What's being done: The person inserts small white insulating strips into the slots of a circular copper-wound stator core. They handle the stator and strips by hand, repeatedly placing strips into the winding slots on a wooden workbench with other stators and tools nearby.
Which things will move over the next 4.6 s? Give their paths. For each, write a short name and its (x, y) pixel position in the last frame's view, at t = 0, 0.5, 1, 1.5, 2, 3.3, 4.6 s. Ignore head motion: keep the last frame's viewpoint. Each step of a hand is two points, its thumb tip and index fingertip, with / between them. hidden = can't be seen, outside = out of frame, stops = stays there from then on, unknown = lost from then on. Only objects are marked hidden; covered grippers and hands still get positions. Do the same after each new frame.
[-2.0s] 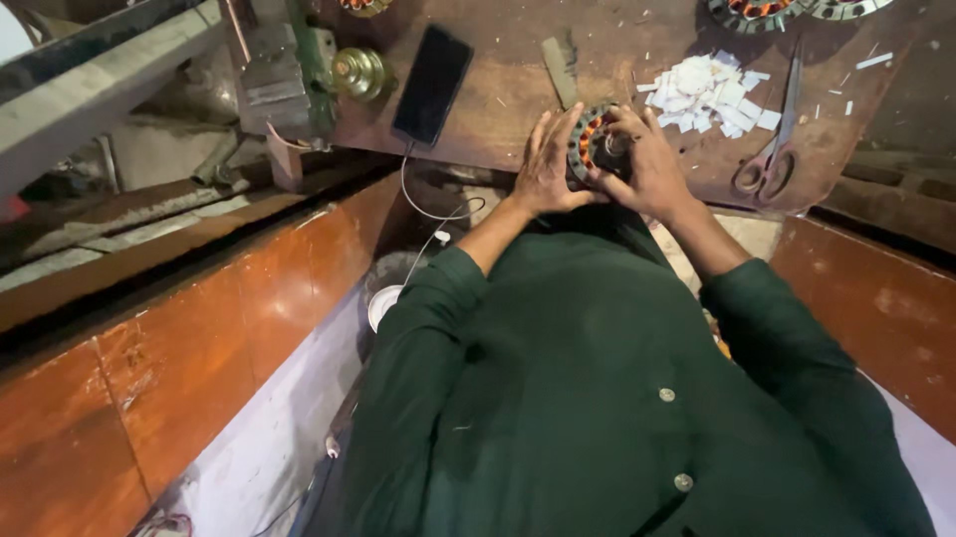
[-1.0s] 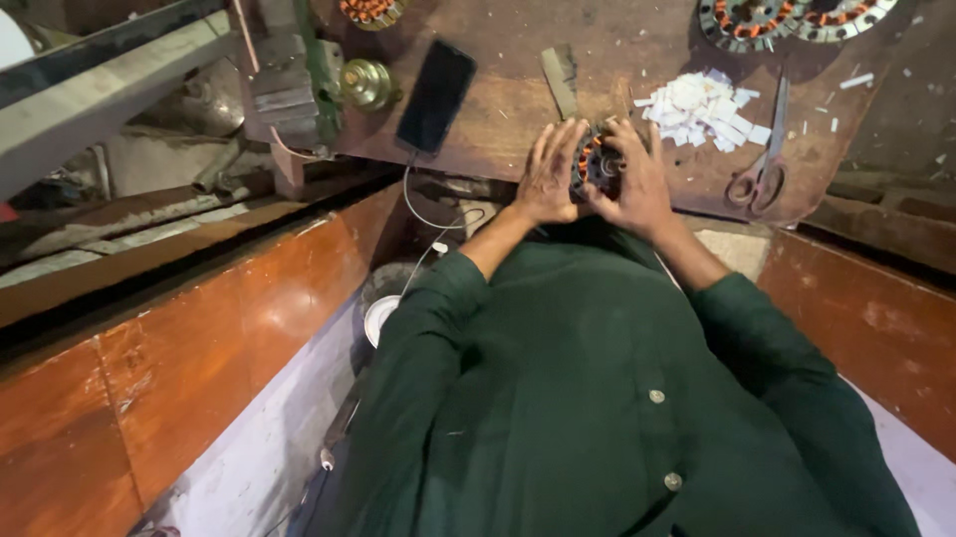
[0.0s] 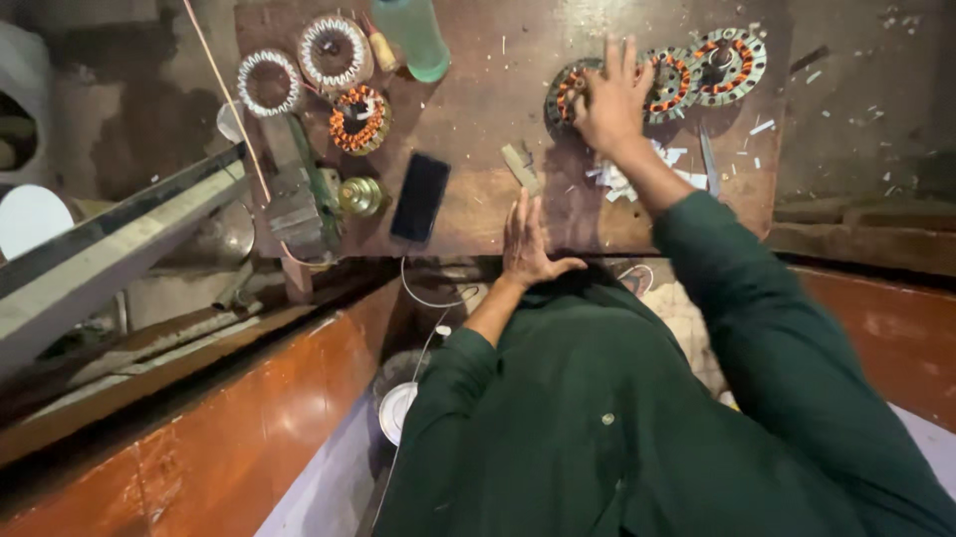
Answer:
dark copper-wound stator with shaft: (577, 98) (593, 109) stops
left hand: (582, 265)/(533, 196) (582, 262)/(541, 198) (578, 257)/(543, 198) (576, 256)/(544, 198) (574, 251)/(548, 200) (572, 253)/(552, 207) (604, 219)/(607, 211)
right hand: (572, 92)/(587, 72) (642, 196)/(666, 168) (625, 191)/(625, 164) (621, 173)/(627, 157) (662, 165)/(667, 149) (601, 187)/(603, 170) (621, 219)/(615, 211)

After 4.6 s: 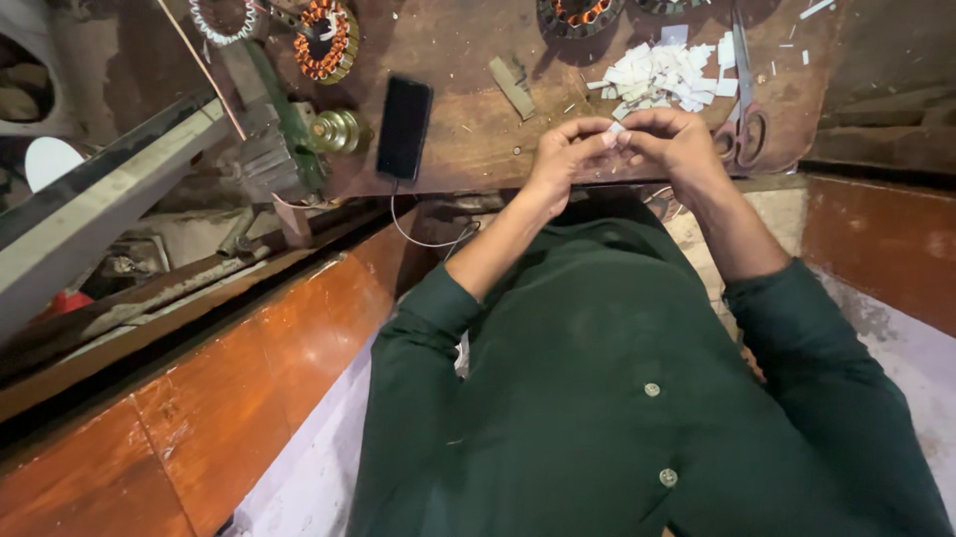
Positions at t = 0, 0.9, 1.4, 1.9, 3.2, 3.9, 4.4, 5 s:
scissors with reddish handles: (742, 104) (742, 104) (742, 104) (742, 104) (742, 104) (737, 98) (661, 156) (659, 165)
small white insulating strip: (614, 133) (632, 156) (624, 162) (625, 163) (625, 168) (608, 122) (627, 122) (631, 129)
left hand: (609, 137)/(615, 127) (621, 159)/(625, 152) (619, 171)/(620, 161) (618, 170)/(619, 166) (626, 160)/(626, 162) (599, 130)/(604, 114) (619, 123)/(625, 107) (624, 135)/(628, 123)
right hand: (629, 137)/(623, 127) (647, 155)/(638, 149) (641, 164)/(632, 159) (638, 168)/(631, 160) (633, 167)/(639, 172) (714, 137)/(758, 85) (619, 224)/(660, 133) (646, 201)/(672, 132)

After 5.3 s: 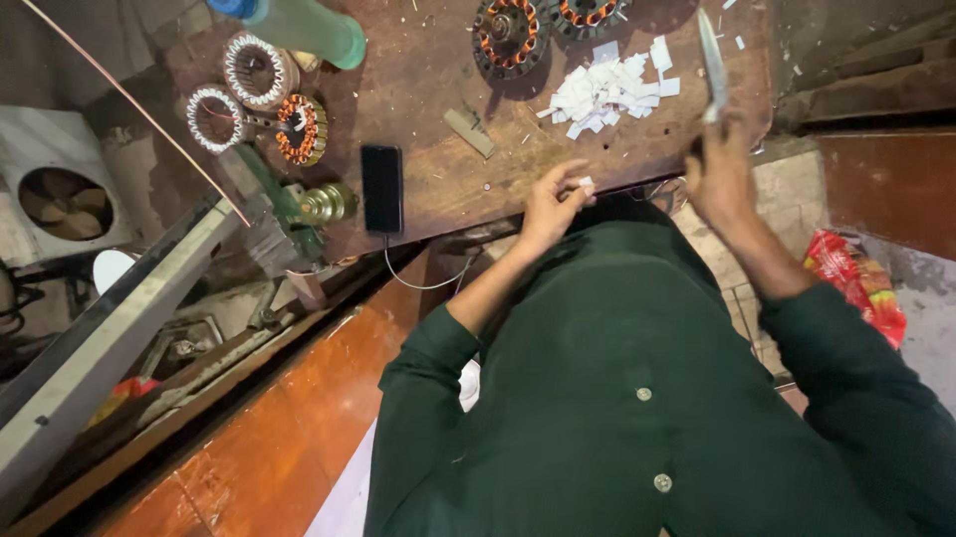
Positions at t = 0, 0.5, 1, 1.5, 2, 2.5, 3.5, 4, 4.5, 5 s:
dark copper-wound stator with shaft: (511, 39) (511, 39) (511, 39) (511, 39) (511, 39) (511, 39) (526, 167) (497, 167) (493, 169) (498, 159)
scissors with reddish handles: (717, 104) (617, 138) (629, 116) (685, 102) stops
small white insulating strip: (586, 183) (570, 171) (572, 172) (594, 178) (601, 176) (604, 187) (572, 166) (497, 160) (491, 157) hidden
left hand: (586, 187)/(588, 165) (570, 169)/(571, 156) (566, 176)/(566, 160) (585, 180)/(588, 168) (595, 179)/(596, 167) (595, 191)/(599, 187) (480, 135)/(505, 142) (491, 158)/(500, 141) (493, 158)/(501, 139) (510, 167)/(517, 149)
right hand: (691, 157)/(699, 129) (624, 172)/(629, 141) (630, 147)/(641, 111) (612, 166)/(606, 156) (613, 176)/(611, 166) (614, 190)/(610, 189) (577, 175)/(581, 169) (507, 158)/(511, 153) (500, 158)/(500, 149) (523, 163)/(520, 124)

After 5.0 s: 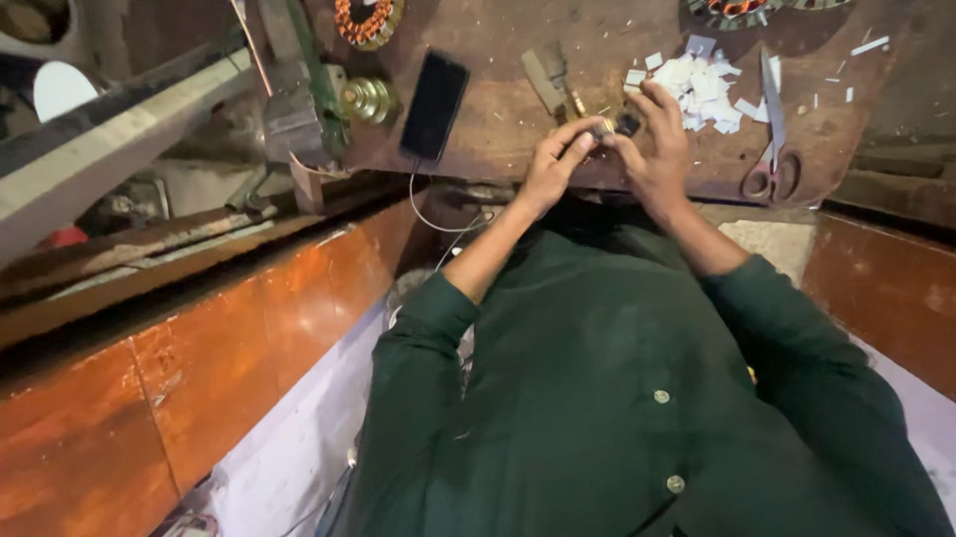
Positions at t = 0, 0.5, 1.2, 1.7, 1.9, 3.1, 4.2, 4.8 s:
dark copper-wound stator with shaft: (606, 128) (610, 163) (609, 164) (606, 135) (599, 132) (599, 115) stops
small white insulating strip: hidden hidden hidden hidden hidden (653, 50) (610, 105) (609, 97)
left hand: (588, 140)/(600, 124) (598, 184)/(607, 153) (598, 187)/(607, 156) (595, 147)/(596, 122) (579, 122)/(584, 103) (592, 114)/(577, 84) (590, 102)/(600, 82) (595, 103)/(605, 83)
right hand: (613, 141)/(634, 100) (624, 175)/(625, 145) (625, 180)/(623, 154) (636, 128)/(655, 92) (670, 90)/(674, 70) (664, 48)/(668, 38) (617, 105)/(622, 103) (613, 106)/(616, 94)

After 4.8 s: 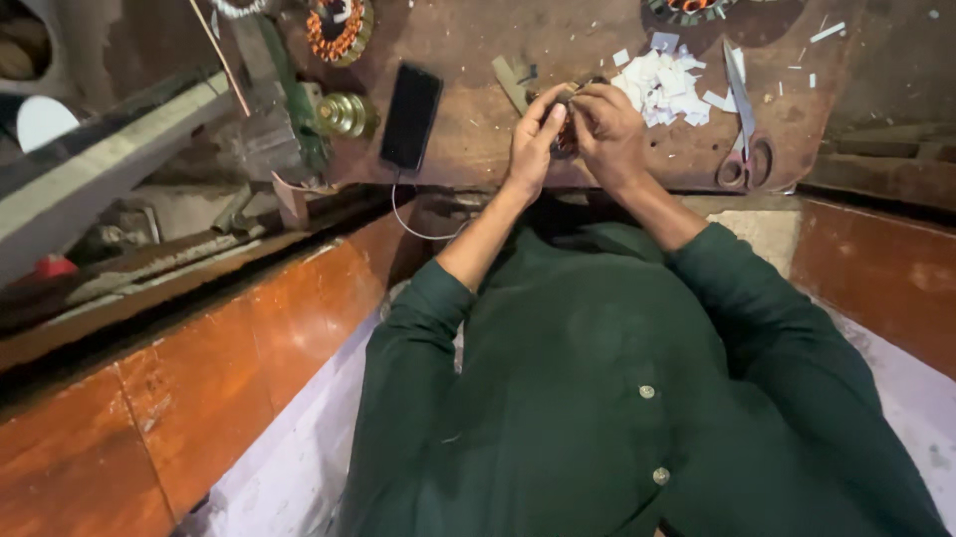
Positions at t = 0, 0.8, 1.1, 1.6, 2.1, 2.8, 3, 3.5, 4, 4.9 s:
dark copper-wound stator with shaft: (568, 122) (585, 154) (587, 151) (561, 121) (564, 119) (567, 114) (566, 117) (567, 116) (569, 117) (540, 120)
left hand: (558, 110)/(566, 89) (583, 166)/(571, 120) (580, 168)/(576, 131) (542, 109)/(546, 90) (546, 104)/(550, 87) (552, 102)/(553, 85) (551, 102)/(552, 84) (550, 102)/(553, 85) (551, 102)/(554, 85) (616, 104)/(606, 84)
right hand: (574, 111)/(575, 100) (596, 157)/(597, 127) (599, 157)/(593, 130) (640, 78)/(638, 62) (634, 49)/(641, 44) (643, 79)/(653, 62) (662, 54)/(671, 52) (668, 87)/(682, 76) (722, 79)/(739, 47) (656, 92)/(656, 85)

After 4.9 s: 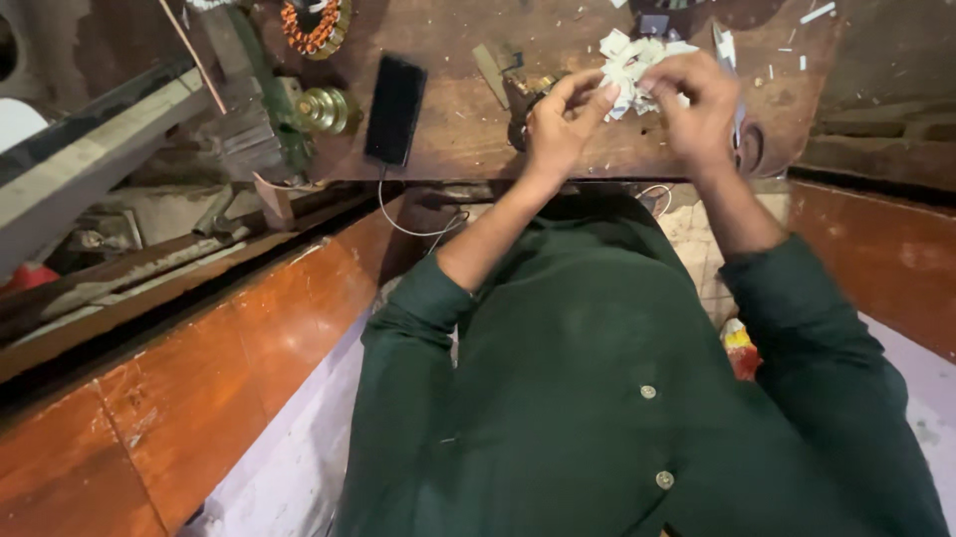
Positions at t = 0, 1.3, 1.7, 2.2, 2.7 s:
scissors with reddish handles: (739, 116) (683, 159) (681, 165) (688, 152) (686, 149)
small white insulating paper piece: (645, 85) (671, 116) stops
left hand: (608, 94)/(598, 73) (668, 118)/(670, 100) stops
right hand: (650, 81)/(650, 73) (649, 218)/(688, 141) (649, 217)/(682, 142) (644, 221)/(693, 136) (651, 210)/(691, 134)

